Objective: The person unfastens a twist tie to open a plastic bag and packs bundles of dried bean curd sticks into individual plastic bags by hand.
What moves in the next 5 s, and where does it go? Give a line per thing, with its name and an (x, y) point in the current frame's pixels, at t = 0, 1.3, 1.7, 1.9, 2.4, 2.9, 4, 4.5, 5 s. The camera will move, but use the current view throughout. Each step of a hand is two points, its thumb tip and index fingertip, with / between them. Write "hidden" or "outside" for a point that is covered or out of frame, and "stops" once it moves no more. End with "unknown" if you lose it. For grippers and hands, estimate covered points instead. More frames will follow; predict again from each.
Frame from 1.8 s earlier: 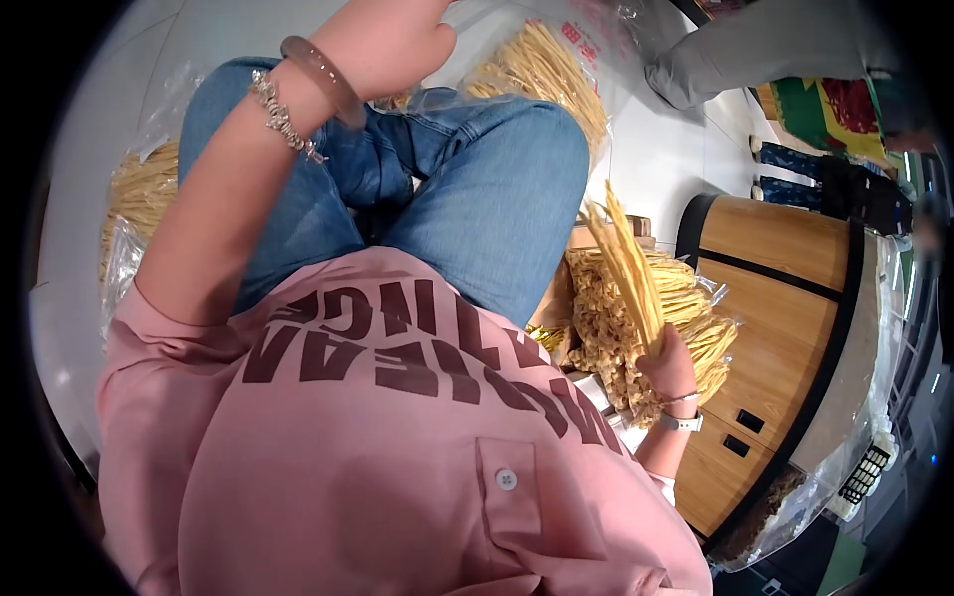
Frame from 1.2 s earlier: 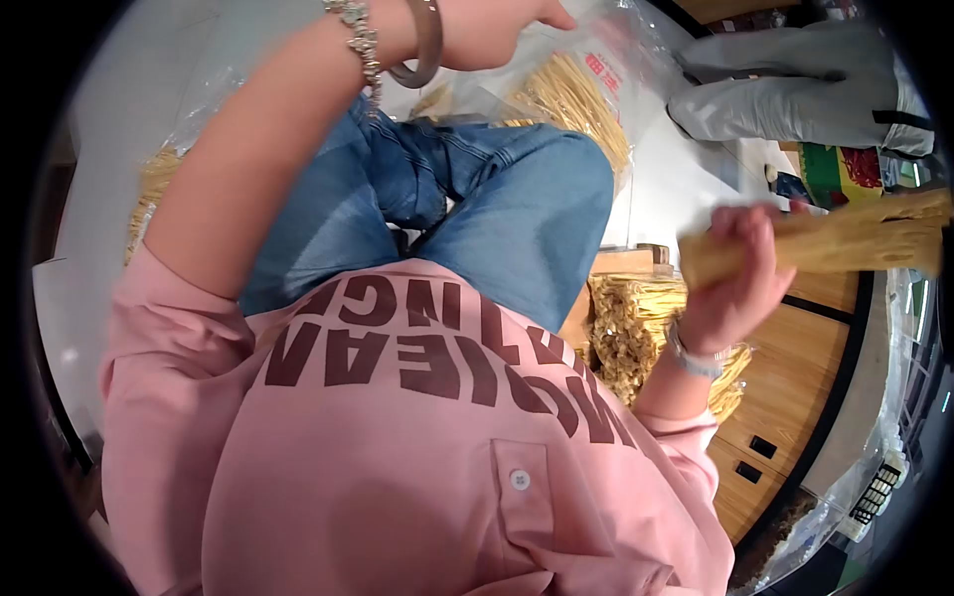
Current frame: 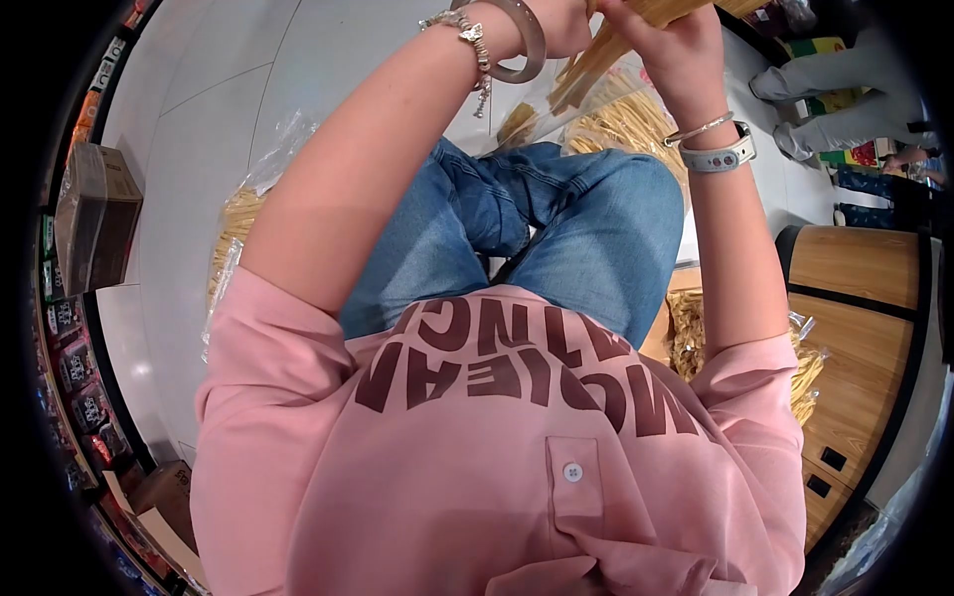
small clear plastic bag: (540, 107) (502, 63) (510, 73) (566, 113) (606, 152) (613, 154) (613, 145) (565, 120) (558, 122)
thick bunch of dried bean curd sticks: (634, 27) (498, 72) (511, 90) (565, 123) (614, 153) (620, 156) (616, 153) (561, 124) (556, 128)
small bunch of dried bean curd sticks: hidden hidden hidden hidden hidden hidden (699, 251) (797, 230) (686, 53)
left hand: (576, 23)/(587, 24) outside (487, 3)/outside (532, 92)/(565, 49) (577, 145)/(605, 101) (588, 143)/(613, 102) (593, 129)/(617, 89) (547, 95)/(586, 54) (564, 62)/(588, 47)
right hand: (606, 6)/outside (717, 146)/(718, 127) (673, 273)/(663, 272) (642, 258)/(641, 255) (666, 215)/(672, 211) (659, 215)/(654, 217) (707, 308)/(711, 304) (770, 349)/(777, 327) (641, 32)/(649, 30)

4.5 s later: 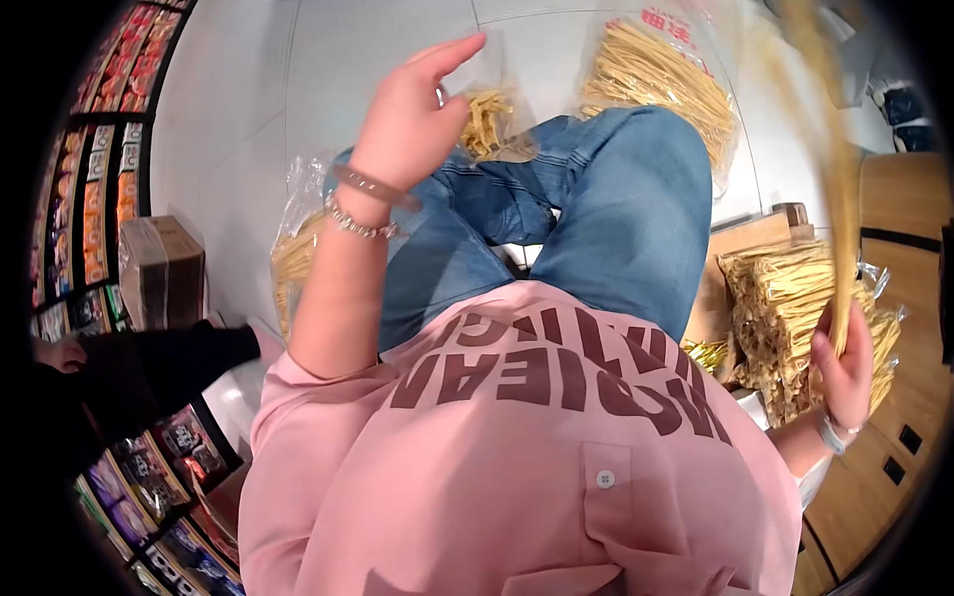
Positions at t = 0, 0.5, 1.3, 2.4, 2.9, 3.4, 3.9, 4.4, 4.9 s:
small clear plastic bag: (489, 116) (481, 122) (510, 53) (504, 12) (452, 11) (459, 18) (485, 37) (476, 111) (513, 185)
small bunch of dried bean curd sticks: (835, 171) outside outside outside outside hidden hidden hidden hidden
left hand: (459, 99)/(484, 37) (454, 61)/(485, 28) (504, 2)/outside outside outside outside (485, 0)/outside (572, 124)/(602, 73) (625, 299)/(655, 244)
right hand: (815, 337)/(823, 307) (467, 1)/outside outside outside outside outside outside (577, 144)/(548, 134) (585, 210)/(561, 179)

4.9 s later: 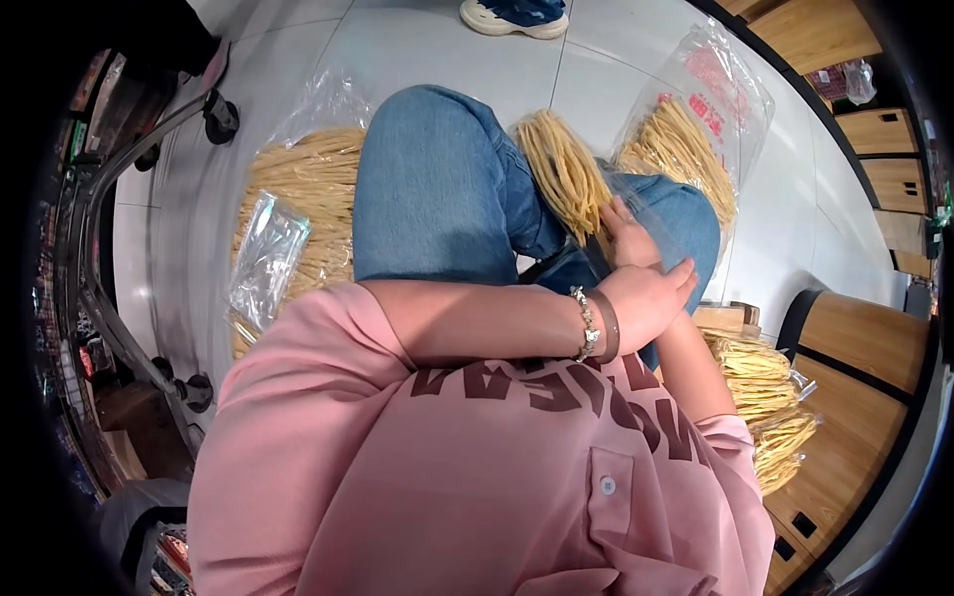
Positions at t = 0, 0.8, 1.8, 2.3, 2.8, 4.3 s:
small clear plastic bag: (574, 185) (562, 174) (567, 165) (593, 178) (622, 185) (621, 175)
left hand: (646, 312)/(684, 275) (641, 309)/(680, 276) (621, 320)/(667, 265) (621, 294)/(663, 264) (613, 274)/(654, 259) (605, 265)/(642, 250)
right hand: (612, 235)/(603, 201) (594, 204)/(589, 176) (574, 203)/(582, 184) (587, 251)/(592, 237) (687, 284)/(685, 281) (683, 219)/(690, 208)

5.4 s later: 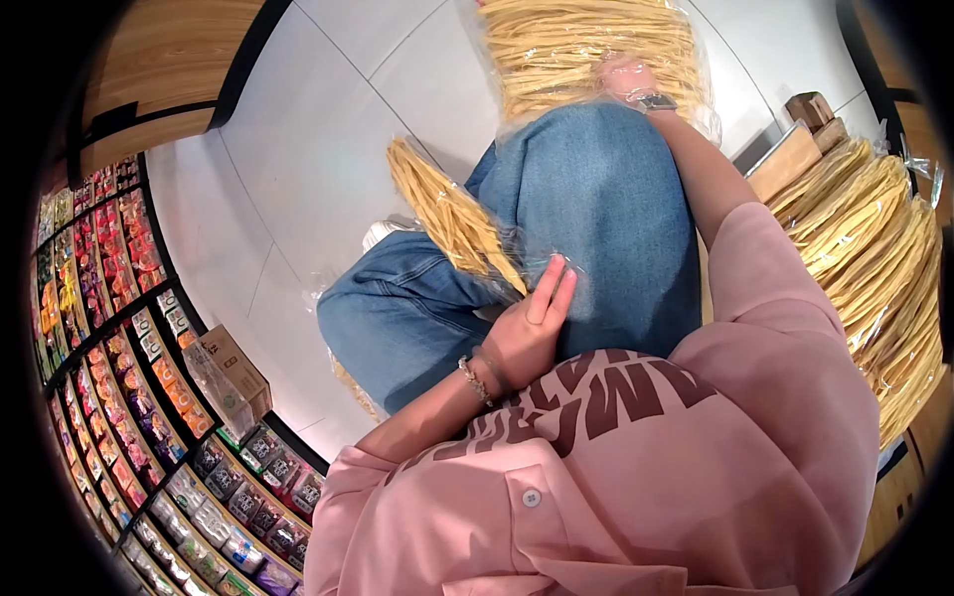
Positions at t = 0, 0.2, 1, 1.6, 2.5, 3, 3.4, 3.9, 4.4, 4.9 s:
small clear plastic bag: (462, 221) (462, 221) (452, 221) (452, 223) (420, 270) (400, 310) (368, 342) (345, 359) (386, 339) (408, 302)
thin bunch of dried bean curd sticks: hidden hidden hidden hidden hidden hidden (755, 260) (541, 440) (520, 384) (595, 360)
left hand: (546, 328)/(569, 275) (546, 325)/(569, 274) (546, 323)/(567, 276) (544, 323)/(565, 274) (524, 348)/(533, 293) (498, 370)/(488, 326) (439, 362)/(411, 318) (393, 359)/(385, 328) (468, 364)/(478, 333) (511, 351)/(518, 319)
right hand: (603, 78)/(601, 73) (590, 69)/(580, 58) (598, 73)/(598, 66) (596, 90)/(593, 65) (644, 114)/(632, 99) (722, 228)/(707, 187) (812, 347)/(796, 295) (672, 527)/(590, 519) (622, 445)/(553, 415) (542, 347)/(538, 333)

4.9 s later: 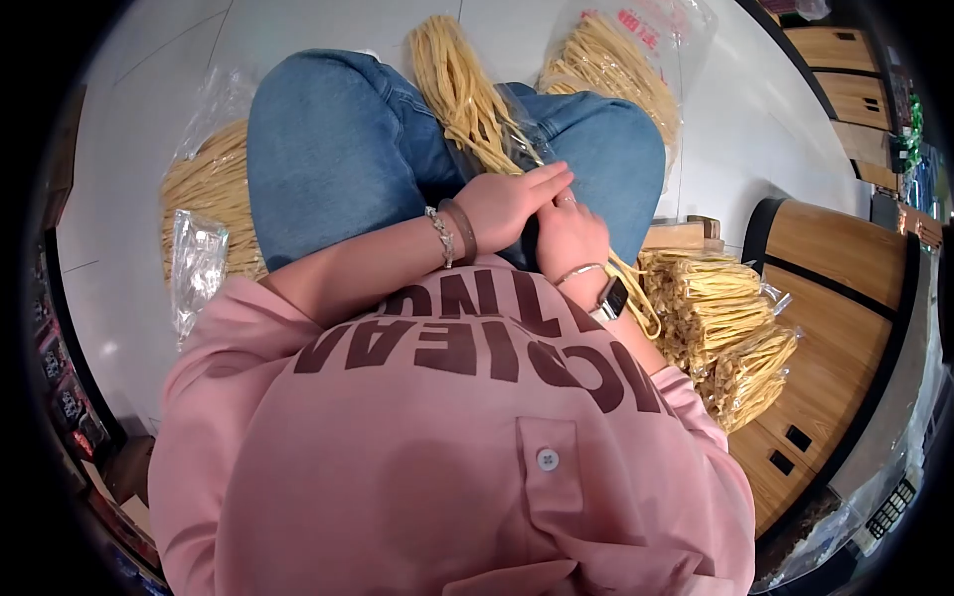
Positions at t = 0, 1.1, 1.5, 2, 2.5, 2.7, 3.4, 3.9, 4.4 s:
small clear plastic bag: (468, 101) (450, 90) (452, 86) stops
thin bunch of dried bean curd sticks: (596, 246) (506, 185) (495, 174) (497, 184) (495, 194) (494, 194) (511, 182) (515, 180) (505, 180)
folded dried bean curd stick: hidden hidden hidden hidden hidden hidden (545, 191) (557, 192) (606, 209)
left hand: (528, 204)/(568, 177) (469, 161)/(505, 134) (468, 156)/(503, 124) (476, 164)/(510, 132) stops
right hand: (548, 218)/(547, 207) (535, 248)/(537, 214) (515, 230)/(515, 217) (505, 241)/(514, 220) (519, 220)/(509, 193) (519, 228)/(504, 196) (579, 218)/(569, 203) (619, 210)/(611, 190) (516, 220)/(521, 194)

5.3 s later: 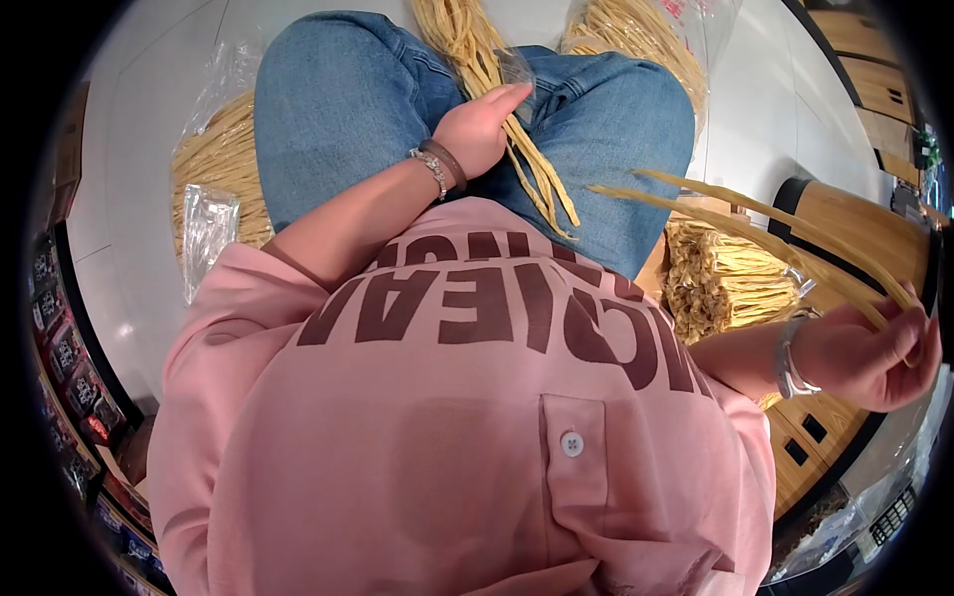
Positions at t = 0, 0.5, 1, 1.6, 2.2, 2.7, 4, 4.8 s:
thin bunch of dried bean curd sticks: (532, 161) (532, 159) (531, 156) (532, 166) (545, 187) (543, 192) (526, 115) hidden
folded dried bean curd stick: (775, 231) (776, 182) (816, 154) (586, 144) (555, 190) (568, 149) hidden hidden
left hand: (498, 121)/(530, 87) (497, 121)/(530, 88) (492, 124)/(529, 87) (507, 114)/(540, 80) (530, 136)/(567, 92) (521, 129)/(561, 89) (545, 163)/(586, 119) (542, 152)/(580, 114)
right hand: (919, 315)/(928, 323) (825, 175)/(834, 162) (736, 148)/(734, 140) (644, 218)/(654, 174) (542, 221)/(575, 180) (585, 196)/(600, 191) (533, 106)/(525, 93) (538, 184)/(539, 148)

